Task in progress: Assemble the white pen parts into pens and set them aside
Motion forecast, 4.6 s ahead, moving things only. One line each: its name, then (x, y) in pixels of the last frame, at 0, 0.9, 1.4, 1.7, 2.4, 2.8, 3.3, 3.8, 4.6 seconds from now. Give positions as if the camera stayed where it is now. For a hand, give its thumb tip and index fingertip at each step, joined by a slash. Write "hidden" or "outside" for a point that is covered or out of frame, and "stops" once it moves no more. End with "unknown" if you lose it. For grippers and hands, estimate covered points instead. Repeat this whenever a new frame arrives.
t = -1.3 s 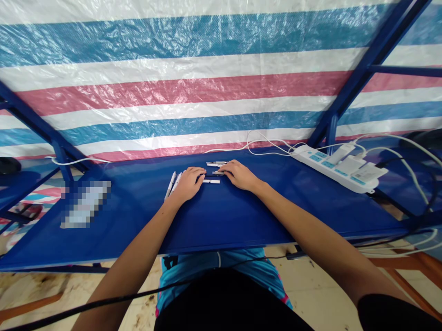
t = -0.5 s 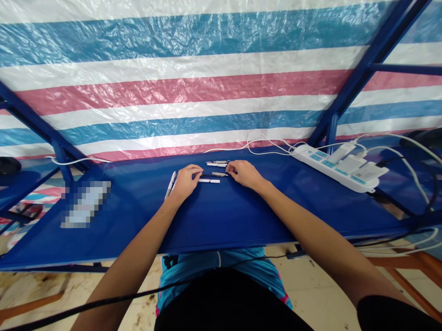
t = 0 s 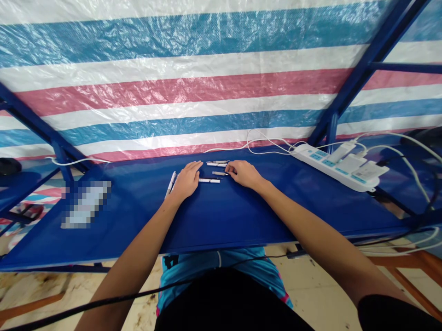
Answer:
small white pen clicker: hidden hidden hidden (184, 171) (209, 169) (211, 170) (213, 171) (214, 171) (216, 173)
left hand: (197, 171)/(204, 164) (188, 167)/(193, 166) (188, 176)/(190, 179) (190, 172)/(193, 174) (211, 168)/(209, 169) (212, 168)/(208, 170) (214, 170)/(209, 171) (215, 171)/(211, 172) (218, 173)/(215, 176)
right hand: (230, 173)/(224, 173) (230, 173)/(223, 174) (230, 173)/(222, 174) (230, 172)/(222, 172) (221, 170)/(218, 172) (220, 169)/(213, 172) (217, 170)/(216, 170) (217, 169)/(217, 172) (215, 172)/(216, 175)

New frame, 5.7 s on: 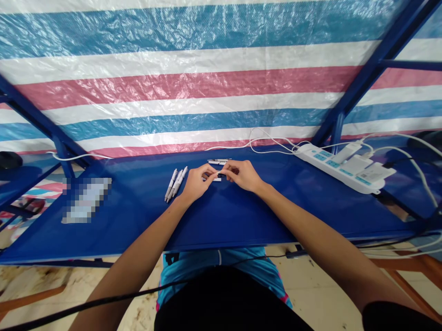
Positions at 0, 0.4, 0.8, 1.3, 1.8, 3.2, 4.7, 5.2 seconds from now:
small white pen clicker: (218, 172) (220, 174) (222, 175) (212, 168) (210, 167) (217, 172) (227, 163) (225, 163)
left hand: (218, 173)/(217, 176) (219, 174)/(218, 178) (222, 176)/(221, 178) (213, 167)/(212, 170) (211, 166)/(209, 169) (217, 171)/(216, 174) (217, 177)/(219, 180) (217, 181)/(218, 183)
right hand: (216, 171)/(223, 177) (217, 168)/(228, 181) (215, 170)/(226, 183) (228, 159)/(231, 167) (226, 168)/(226, 172) (215, 171)/(216, 176) (224, 163)/(226, 165) (223, 166)/(225, 168)

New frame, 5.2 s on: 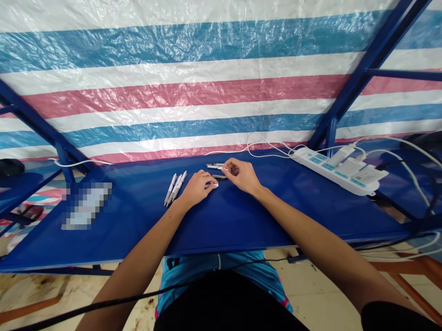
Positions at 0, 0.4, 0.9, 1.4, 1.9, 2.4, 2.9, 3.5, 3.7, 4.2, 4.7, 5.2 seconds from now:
white pen barrel: (211, 185) (207, 177) (209, 177) (210, 179) (210, 178) (207, 174) (199, 169) (208, 177) (209, 177) (204, 173) (203, 172) (200, 171)
thin dark ink refill: (214, 180) (214, 180) (214, 180) (214, 180) (214, 180) (214, 180) (214, 180) (214, 180) (214, 180) (212, 184) (212, 185) (216, 168)
small white pen clicker: (224, 167) (222, 169) (220, 172) (216, 176) hidden hidden hidden hidden hidden hidden hidden hidden
left hand: (216, 185)/(217, 187) (210, 173)/(212, 175) (213, 174)/(215, 175) (215, 176)/(216, 177) (215, 176)/(216, 177) (210, 171)/(212, 173) (202, 165)/(202, 166) (213, 174)/(214, 176) (215, 176)/(215, 177) (208, 170)/(209, 171) (207, 170)/(208, 171) (203, 168)/(205, 170)
right hand: (221, 170)/(223, 172) (220, 170)/(222, 173) (219, 174)/(220, 176) (217, 177)/(215, 179) (216, 177)/(210, 177) (227, 166)/(221, 168) (225, 174)/(220, 173) (229, 174)/(221, 172) (223, 174)/(217, 173) (216, 183)/(213, 184) (218, 181)/(218, 184) (226, 168)/(225, 171)

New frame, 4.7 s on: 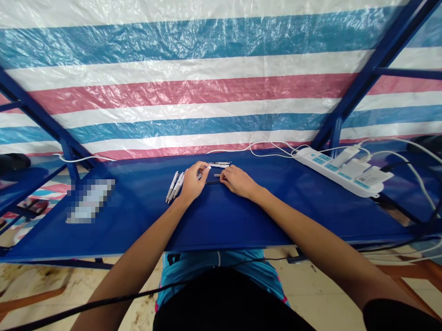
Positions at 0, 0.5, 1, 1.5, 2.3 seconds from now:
thin dark ink refill: (213, 183) (218, 166) (220, 163) (219, 165) (216, 167)
right hand: (219, 180)/(220, 183) (228, 167)/(227, 170) (231, 158)/(229, 161) (228, 160)/(227, 162) (221, 168)/(219, 169)

